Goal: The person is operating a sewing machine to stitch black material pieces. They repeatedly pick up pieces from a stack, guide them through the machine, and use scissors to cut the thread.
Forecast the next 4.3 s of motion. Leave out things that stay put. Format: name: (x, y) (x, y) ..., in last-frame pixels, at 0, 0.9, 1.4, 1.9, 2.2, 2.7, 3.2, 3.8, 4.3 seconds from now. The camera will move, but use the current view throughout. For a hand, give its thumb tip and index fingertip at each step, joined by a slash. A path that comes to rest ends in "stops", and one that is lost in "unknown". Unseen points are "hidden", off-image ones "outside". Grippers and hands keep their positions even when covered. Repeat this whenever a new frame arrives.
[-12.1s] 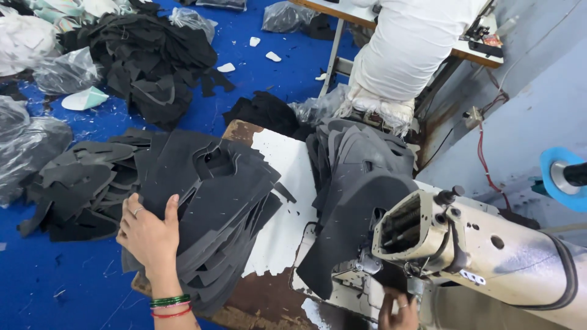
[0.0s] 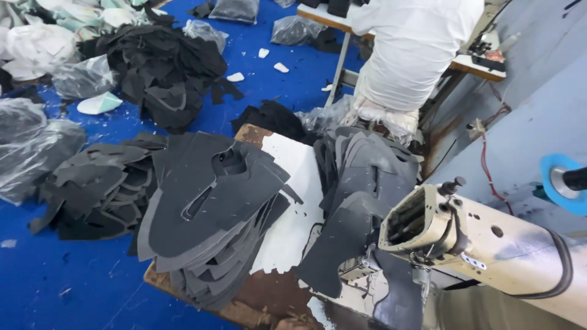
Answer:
black shoe upper with grey edging: (358, 238) (358, 238) (358, 238) (358, 238) (358, 238) hidden hidden (439, 170) (426, 176)
black shoe upper with grey edging: hidden outside (383, 279) (388, 259) (391, 258) (384, 257) (379, 264) stops
brass-handled scissors: hidden (441, 305) (441, 305) (441, 305) (441, 305) (431, 316) (424, 325) (437, 323) (420, 328)

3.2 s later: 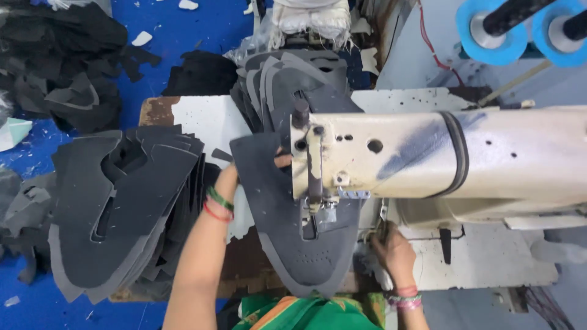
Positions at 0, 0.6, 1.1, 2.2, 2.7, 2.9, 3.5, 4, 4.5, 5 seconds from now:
black shoe upper with grey edging: hidden (311, 92) (304, 102) (277, 97) (278, 89) stops
black shoe upper with grey edging: (295, 213) (295, 213) (295, 213) (295, 213) (295, 213) (295, 213) (296, 196) (280, 194) stops
brass-handled scissors: (382, 225) (358, 239) (350, 247) (388, 222) (382, 211) (373, 205) (378, 214) stops
left hand: (279, 138)/(285, 132) (280, 129)/(278, 113) (282, 125)/(285, 119) (277, 104)/(256, 90) (210, 322)/(220, 318) unknown
right hand: (374, 232)/(388, 221) (388, 255)/(356, 248) (345, 262)/(335, 233) (382, 240)/(395, 223) (381, 225)/(394, 214) (367, 222)/(375, 215) (310, 237)/(312, 207) (290, 221)/(281, 209) (299, 228)/(300, 208) (293, 228)/(288, 220)

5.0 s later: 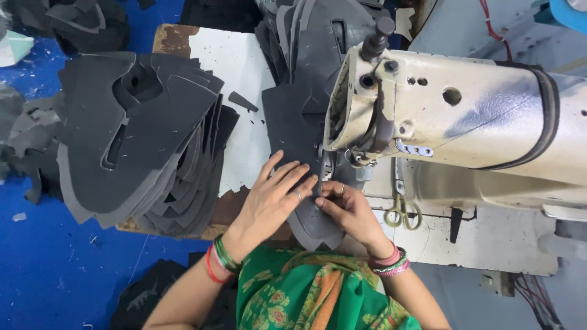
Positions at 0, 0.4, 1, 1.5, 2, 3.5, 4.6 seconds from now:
black shoe upper with grey edging: (314, 165) (316, 163) (319, 162) (316, 165) (322, 160) (321, 170) (326, 154)
left hand: (300, 194)/(311, 176) (302, 197)/(309, 178) (317, 182)/(321, 161) (314, 174)/(314, 166) (315, 192)/(320, 178) (311, 180)/(305, 150) (320, 160)/(310, 130)
right hand: (319, 201)/(314, 193) (319, 201)/(316, 197) (319, 200)/(316, 194) (316, 202)/(320, 201) (323, 198)/(318, 192) (375, 184)/(376, 171) (359, 196)/(371, 171)

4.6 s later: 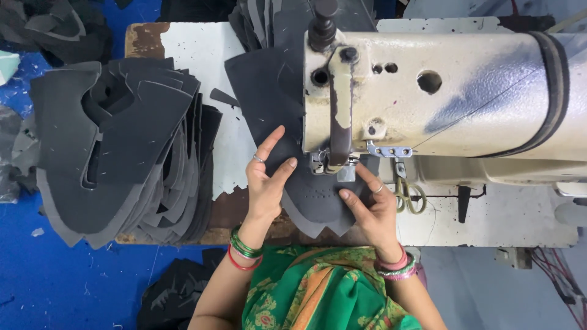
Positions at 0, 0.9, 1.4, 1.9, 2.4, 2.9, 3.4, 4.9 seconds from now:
black shoe upper with grey edging: (303, 154) (295, 159) (303, 166) (302, 168) (309, 171) (297, 174) (297, 181) (286, 129)
left hand: (296, 162)/(283, 131) (296, 129)/(309, 99) (258, 193)/(241, 167) (314, 187)/(287, 160) (303, 176)/(285, 139) (290, 157)/(303, 111) (291, 166)/(291, 153) (243, 106)/(229, 73)
right hand: (343, 194)/(353, 166) (317, 198)/(323, 188) (360, 177)/(357, 172) (332, 184)/(320, 167) (326, 183)/(316, 165) (318, 190)/(311, 166) (318, 188)/(321, 180) (353, 184)/(354, 170)

